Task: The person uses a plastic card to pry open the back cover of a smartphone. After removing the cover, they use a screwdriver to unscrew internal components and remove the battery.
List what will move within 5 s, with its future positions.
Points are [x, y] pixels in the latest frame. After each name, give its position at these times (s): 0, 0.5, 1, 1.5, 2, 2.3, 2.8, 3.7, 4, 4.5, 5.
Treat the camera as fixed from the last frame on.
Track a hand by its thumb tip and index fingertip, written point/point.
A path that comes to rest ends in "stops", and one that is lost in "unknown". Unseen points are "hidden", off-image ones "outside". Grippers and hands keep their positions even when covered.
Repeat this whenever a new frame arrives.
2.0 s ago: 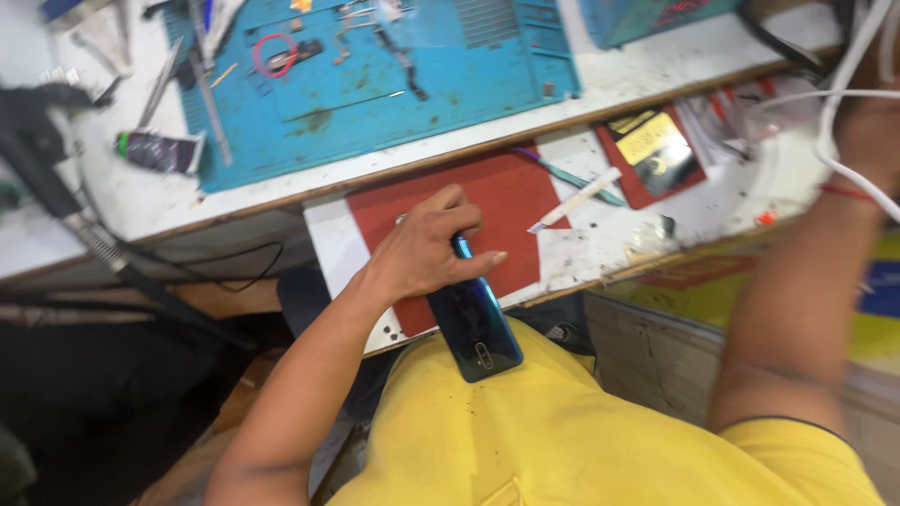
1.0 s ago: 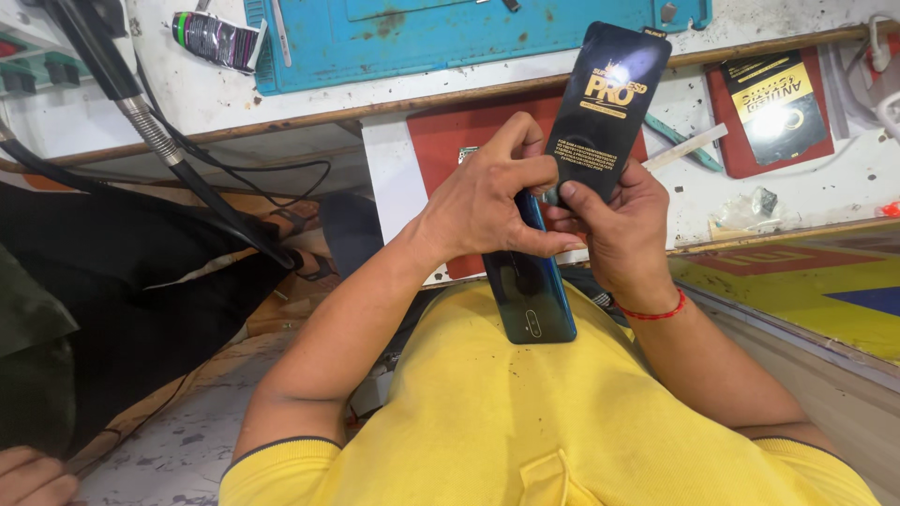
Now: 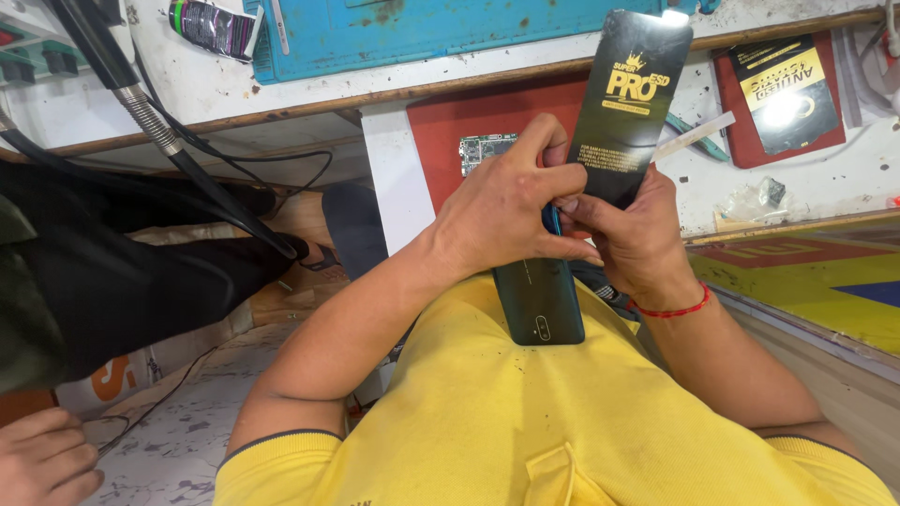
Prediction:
blue smartphone: [534, 267] [521, 272] [498, 272] [524, 279] [524, 260] [560, 92] [569, 56] [511, 150] [500, 155] [482, 171] [476, 185]
black plastic card with gold PRO lettering: [627, 107] [614, 119] [537, 130] [553, 152] [652, 145] [767, 12] [680, 43] [631, 5] outside [569, 29] [527, 53]
dark glossy phone back cover: [534, 267] [521, 272] [498, 272] [524, 279] [524, 260] [560, 92] [569, 56] [511, 150] [500, 155] [482, 171] [476, 185]
left hand: [591, 255]/[561, 198] [573, 262]/[551, 181] [495, 234]/[485, 209] [541, 256]/[527, 229] [537, 234]/[556, 211] [588, 98]/[573, 46] [607, 75]/[560, 18] [552, 130]/[519, 88] [543, 139]/[512, 91] [524, 160]/[499, 111] [519, 188]/[501, 132]
right hand: [568, 197]/[577, 167] [548, 215]/[559, 176] [514, 227]/[514, 211] [546, 216]/[547, 205] [571, 202]/[573, 203] [632, 62]/[639, 59] [638, 34]/[652, 27] [555, 89]/[560, 91] [543, 84]/[549, 88] [524, 111]/[532, 119] [523, 121]/[524, 105]

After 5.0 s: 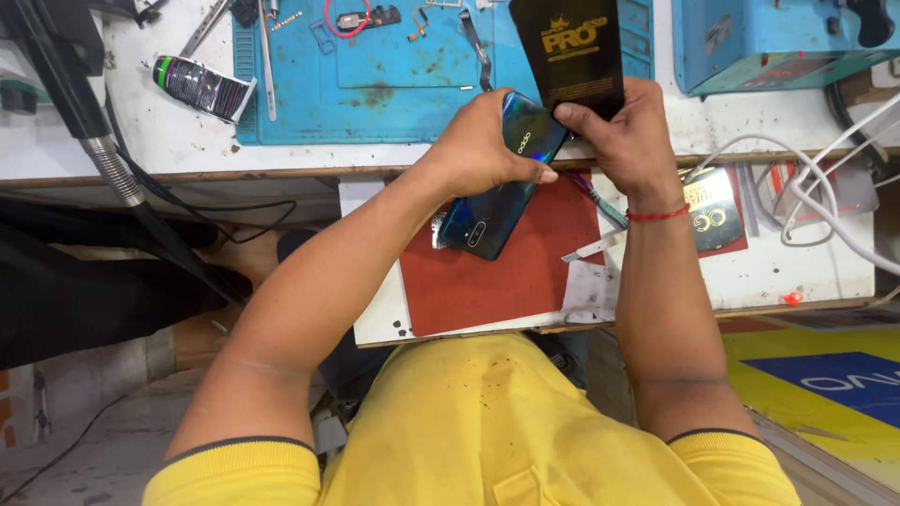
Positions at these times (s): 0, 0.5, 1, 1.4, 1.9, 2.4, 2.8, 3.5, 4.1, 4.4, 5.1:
blue smartphone: [502, 176] [498, 189] [519, 130] [489, 125] [496, 118] [504, 113] [500, 102] [493, 92] [504, 86] [502, 81] [497, 100]
black plastic card with gold PRO lettering: [572, 42] [527, 50] [682, 91] [645, 159] [563, 108] [516, 117] [430, 40] [384, 13] [591, 18] [644, 48] [555, 221]
dark glossy phone back cover: [502, 176] [498, 189] [519, 133] [489, 128] [497, 121] [505, 116] [500, 105] [494, 95] [505, 89] [502, 84] [497, 100]
left hand: [550, 179]/[533, 124] [541, 196]/[532, 137] [511, 169]/[529, 99] [538, 152]/[523, 115] [538, 147]/[523, 101] [506, 124]/[448, 75] [502, 114]/[462, 55] [498, 98]/[454, 32] [502, 94]/[445, 49] [508, 83]/[452, 54] [451, 113]/[439, 117]
right hand: [560, 111]/[560, 97] [528, 108]/[528, 98] [574, 122]/[583, 115] [573, 133]/[585, 128] [573, 118]/[578, 100] [554, 113]/[576, 100] [491, 71]/[496, 53] [441, 52]/[448, 26] [568, 69]/[572, 56] [576, 62]/[587, 48] [577, 258]/[584, 218]

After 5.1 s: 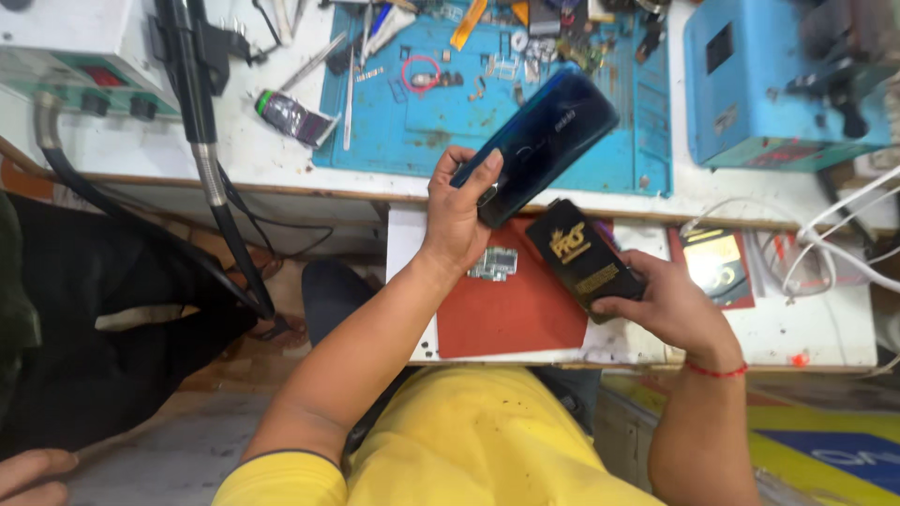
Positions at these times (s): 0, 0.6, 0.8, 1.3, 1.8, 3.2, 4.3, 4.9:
blue smartphone: [534, 146] [525, 326] [511, 341] [499, 300] [507, 315] [523, 300] [502, 308] [517, 302]
black plastic card with gold PRO lettering: [581, 259] [559, 310] [559, 310] [559, 310] [559, 310] [559, 310] [623, 282] [646, 267]
dark glossy phone back cover: [534, 146] [525, 326] [511, 341] [501, 300] [510, 316] [527, 302] [502, 311] [518, 306]
left hand: [492, 152]/[480, 157] [466, 335]/[536, 338] [473, 329]/[530, 343] [461, 309]/[508, 286] [490, 328]/[515, 297] [506, 313]/[530, 299] [507, 308]/[506, 285] [523, 326]/[542, 275]
right hand: [596, 303]/[604, 267] [548, 311]/[560, 255] [522, 330]/[536, 287] [511, 324]/[537, 291] [516, 325]/[530, 287] [559, 308]/[567, 275] [596, 285]/[605, 270] [592, 276]/[606, 263]

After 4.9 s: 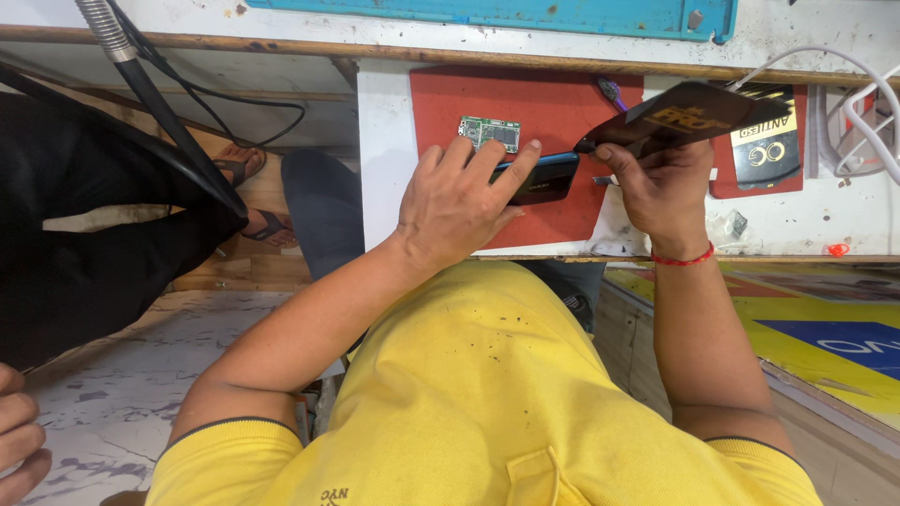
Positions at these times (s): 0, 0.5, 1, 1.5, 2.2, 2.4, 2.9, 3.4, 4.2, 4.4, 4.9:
blue smartphone: [506, 183] [509, 178] [512, 181] [508, 180] [503, 184] [501, 192] [501, 195] [590, 129] [594, 115] [581, 124] [547, 133]
black plastic card with gold PRO lettering: [679, 119] [681, 121] [642, 128] [671, 144] [679, 178] [682, 167] [594, 182] [678, 72] [684, 146] [687, 149] [761, 112]
dark glossy phone back cover: [506, 187] [509, 182] [512, 183] [508, 185] [503, 188] [501, 196] [501, 199] [590, 129] [590, 118] [580, 128] [547, 133]
left hand: [514, 212]/[537, 146] [516, 208]/[539, 140] [520, 209]/[544, 142] [518, 187]/[545, 155] [527, 178]/[535, 149] [524, 186]/[535, 160] [519, 191]/[539, 155] [615, 150]/[560, 99] [606, 111]/[599, 69] [603, 114]/[582, 73] [592, 110]/[539, 73]
right hand: [602, 149]/[621, 131] [607, 145]/[624, 130] [601, 149]/[608, 125] [616, 159]/[643, 141] [606, 176]/[633, 159] [604, 174]/[632, 155] [594, 197]/[587, 181] [667, 117]/[684, 93] [602, 144]/[619, 122] [589, 152]/[611, 131] [644, 118]/[663, 104]

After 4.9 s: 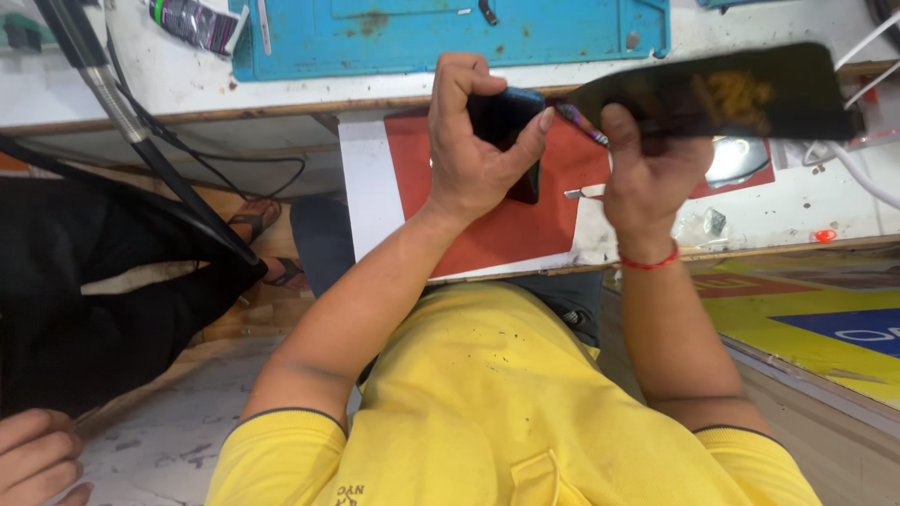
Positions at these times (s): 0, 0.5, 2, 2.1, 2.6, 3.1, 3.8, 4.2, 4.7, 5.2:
blue smartphone: [509, 141] [508, 139] [545, 164] [544, 155] [543, 152] [507, 124] [472, 67] [499, 133] [505, 147] [492, 138]
black plastic card with gold PRO lettering: [710, 96] [593, 112] stops
dark glossy phone back cover: [509, 141] [508, 142] [546, 183] [548, 182] [557, 195] [528, 132] [492, 63] [522, 119] [536, 129] [517, 134]
left hand: [548, 115]/[492, 87] [536, 131]/[508, 119] [514, 194]/[570, 129] [518, 183]/[575, 128] [523, 175]/[572, 131] [506, 99]/[542, 94] [480, 20]/[483, 33] [502, 81]/[506, 83] [507, 100]/[517, 101] [482, 94]/[534, 96]
right hand: [603, 116]/[618, 101] [562, 172]/[617, 104] [574, 185]/[575, 167] [585, 182]/[582, 171] [593, 196]/[596, 200] [543, 163]/[592, 106] [509, 124]/[505, 89] [538, 163]/[534, 134] [557, 186]/[554, 166] [552, 160]/[545, 130]

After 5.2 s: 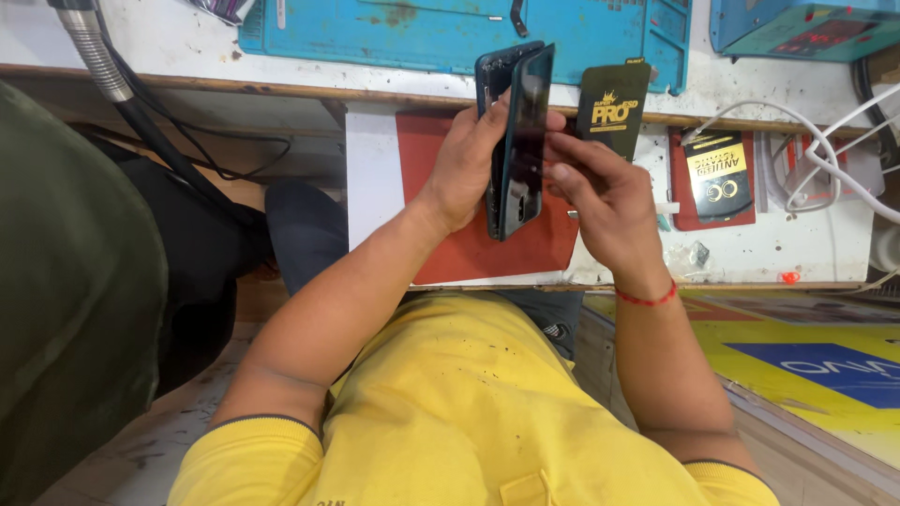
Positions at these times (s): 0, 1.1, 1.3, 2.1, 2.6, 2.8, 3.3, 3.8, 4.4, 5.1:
blue smartphone: [502, 141] [537, 200] [541, 208] [483, 165] [480, 177] [477, 175] [485, 170] [493, 174] [484, 167] [496, 178]
dark glossy phone back cover: [526, 141] [558, 264] [562, 275] [510, 163] [501, 170] [505, 168] [508, 154] [520, 153] [509, 151] [511, 154]
left hand: [501, 95]/[546, 106] [548, 211]/[569, 180] [551, 222]/[575, 184] [497, 142]/[525, 128] [482, 136]/[483, 131] [477, 135]/[474, 129] [477, 123]/[493, 131] [484, 125]/[494, 125] [470, 111]/[501, 124] [479, 117]/[505, 136]
right hand: [556, 170]/[552, 140] [554, 244]/[570, 233] [561, 254]/[571, 244] [517, 245]/[549, 185] [530, 243]/[526, 209] [531, 234]/[526, 206] [552, 224]/[554, 192] [559, 221]/[555, 200] [557, 229]/[560, 192] [569, 239]/[554, 210]

